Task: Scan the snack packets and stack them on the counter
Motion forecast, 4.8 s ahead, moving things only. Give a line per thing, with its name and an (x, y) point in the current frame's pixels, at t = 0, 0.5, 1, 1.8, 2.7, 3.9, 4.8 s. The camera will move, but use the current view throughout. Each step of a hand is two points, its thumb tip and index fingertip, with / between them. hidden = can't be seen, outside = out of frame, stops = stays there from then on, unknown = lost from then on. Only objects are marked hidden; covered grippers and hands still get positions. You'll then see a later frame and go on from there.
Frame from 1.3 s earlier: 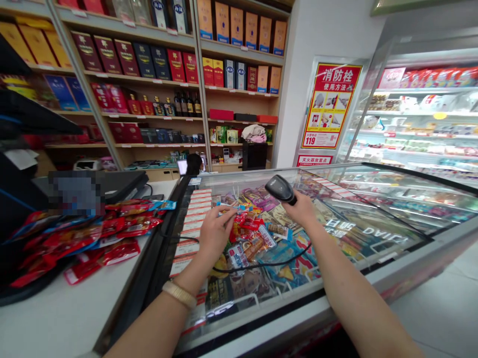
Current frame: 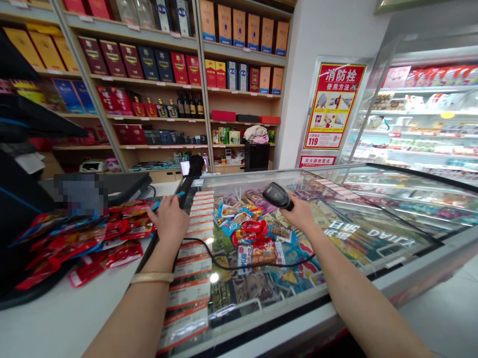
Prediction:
black barcode scanner: (277, 196) (272, 200) (259, 215) (249, 225) (246, 231) (289, 194) (277, 200)
blue-edged snack packet: (166, 202) (166, 203) (186, 205) (215, 207) (211, 224) (236, 230) (234, 245)
left hand: (179, 209)/(182, 197) (169, 201)/(169, 189) (189, 205)/(195, 190) (198, 204)/(206, 193) (208, 205)/(217, 193) (271, 254)/(273, 227) (142, 223)/(141, 225)
right hand: (280, 209)/(280, 204) (276, 212)/(275, 206) (262, 226)/(259, 220) (256, 236)/(253, 228) (256, 240)/(252, 233) (290, 204)/(292, 200) (281, 211)/(282, 206)

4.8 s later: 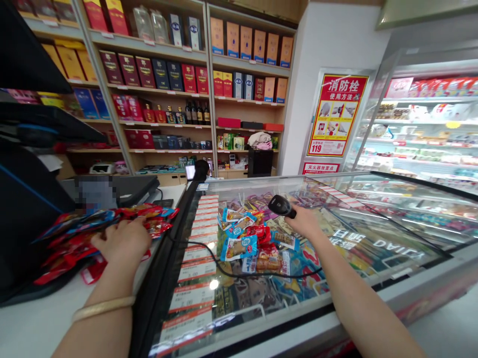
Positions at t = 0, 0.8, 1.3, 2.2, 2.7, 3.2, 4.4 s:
black barcode scanner: (281, 206) (275, 205) (257, 227) (257, 224) (284, 200) (281, 202) (275, 205)
red snack packet: (138, 231) (194, 213) (205, 218) (207, 216) (248, 231) stops
left hand: (152, 224)/(150, 225) (189, 213)/(182, 196) (198, 215)/(193, 207) (200, 214)/(190, 211) (241, 235)/(246, 241) (218, 226)/(223, 221) (183, 213)/(178, 202)
right hand: (284, 217)/(286, 212) (278, 218)/(277, 212) (263, 239)/(258, 228) (265, 235)/(260, 226) (288, 212)/(289, 206) (285, 215)/(286, 210) (279, 217)/(280, 212)

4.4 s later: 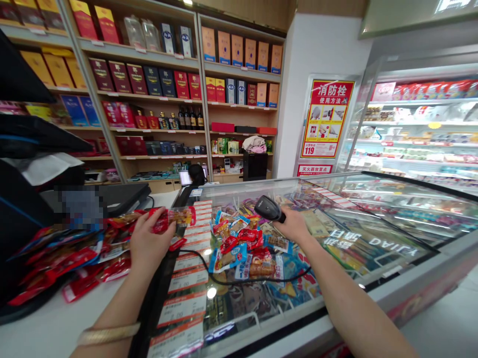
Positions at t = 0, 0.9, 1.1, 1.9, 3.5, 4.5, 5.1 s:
black barcode scanner: (269, 209) (249, 234) (250, 233) (279, 199) (259, 217) (247, 235) (271, 207)
red snack packet: (175, 217) (187, 222) (187, 221) (230, 235) (235, 237) stops
red snack packet: (172, 242) (172, 242) (172, 242) (172, 242) (182, 225) (192, 224) (206, 224)
left hand: (174, 221)/(169, 210) (193, 234)/(192, 220) (192, 233)/(190, 221) (237, 245)/(237, 225) (182, 223)/(168, 215) (194, 222)/(184, 222) (202, 220)/(200, 221)
right hand: (273, 221)/(274, 215) (252, 246)/(251, 236) (251, 248)/(252, 236) (280, 212)/(280, 208) (264, 230)/(262, 225) (254, 246)/(254, 240) (274, 220)/(273, 214)

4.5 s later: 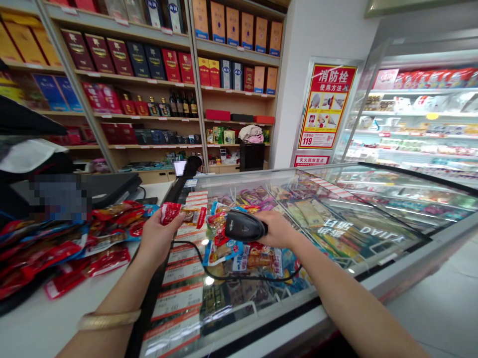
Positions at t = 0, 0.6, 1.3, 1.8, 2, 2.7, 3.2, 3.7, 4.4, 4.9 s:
black barcode scanner: (244, 226) (268, 197) (270, 197) (266, 200) (265, 201) (261, 203) (251, 215) (245, 223) (248, 218) (269, 197)
red snack packet: (184, 216) (200, 215) (230, 231) (232, 232) (232, 232) (232, 232) (232, 232) hidden hidden hidden
red snack packet: hidden hidden hidden hidden (132, 228) (170, 203) (184, 206) (195, 208) (194, 208) (233, 214)
left hand: (188, 213)/(177, 213) (196, 211)/(194, 212) (213, 227)/(217, 214) (158, 238)/(156, 233) (157, 242)/(153, 234) (171, 210)/(156, 190) (185, 213)/(168, 192) (193, 215)/(181, 193) (192, 217)/(180, 194) (226, 228)/(226, 208)
right hand: (251, 237)/(251, 231) (272, 211)/(270, 205) (273, 210)/(273, 205) (272, 213)/(270, 205) (270, 213)/(270, 209) (268, 215)/(265, 209) (256, 227)/(252, 220) (249, 235)/(250, 229) (254, 229)/(251, 222) (272, 210)/(271, 201)

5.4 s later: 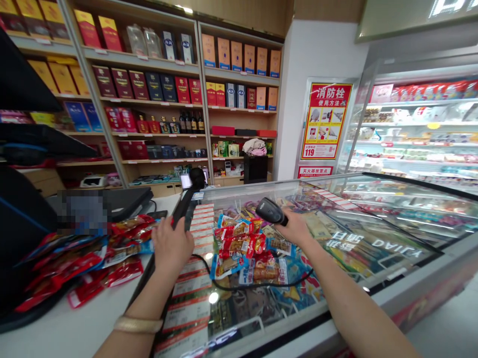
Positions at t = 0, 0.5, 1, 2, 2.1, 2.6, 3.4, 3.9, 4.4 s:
black barcode scanner: (271, 212) (269, 214) (268, 214) (244, 241) (243, 242) (241, 242) (279, 206) (273, 210) (268, 214)
red snack packet: hidden (139, 236) (160, 235) (201, 231) (202, 231) (202, 230) (230, 237) (225, 253) (225, 253)
left hand: (191, 232)/(190, 220) (161, 241)/(163, 237) unknown
right hand: (275, 224)/(274, 216) (274, 226)/(274, 222) (273, 226)/(272, 222) (256, 249)/(248, 238) (256, 249)/(247, 238) (253, 249)/(246, 239) (283, 218)/(283, 212) (277, 222)/(277, 216) (273, 227)/(272, 219)

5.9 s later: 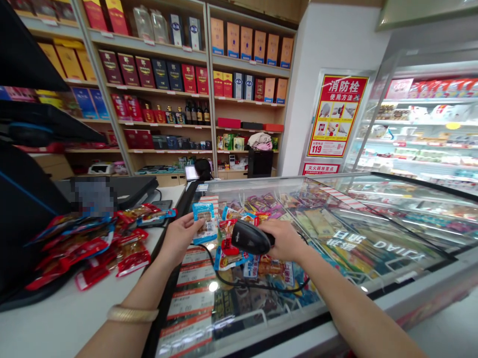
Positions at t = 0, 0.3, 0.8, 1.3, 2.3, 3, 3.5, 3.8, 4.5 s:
black barcode scanner: (251, 238) (250, 240) (271, 212) (282, 205) (273, 210) (272, 210) (262, 227) (262, 226) (268, 216)
blue-edged snack packet: (204, 222) (205, 222) (208, 217) (239, 221) stops
red snack packet: hidden hidden hidden hidden (141, 222) (174, 212) (189, 214) (189, 215) (205, 219)
left hand: (209, 220)/(206, 212) (210, 220)/(207, 213) (211, 217)/(210, 213) (239, 230)/(237, 215) (160, 237)/(155, 220) (181, 214)/(176, 216) (198, 218)/(194, 214) (199, 220)/(198, 215) (210, 219)/(206, 214)
right hand: (263, 246)/(253, 237) (263, 248)/(254, 240) (276, 225)/(273, 217) (285, 217)/(283, 210) (278, 222)/(276, 215) (277, 224)/(273, 216) (265, 240)/(261, 232) (265, 239)/(260, 232) (271, 228)/(269, 222)

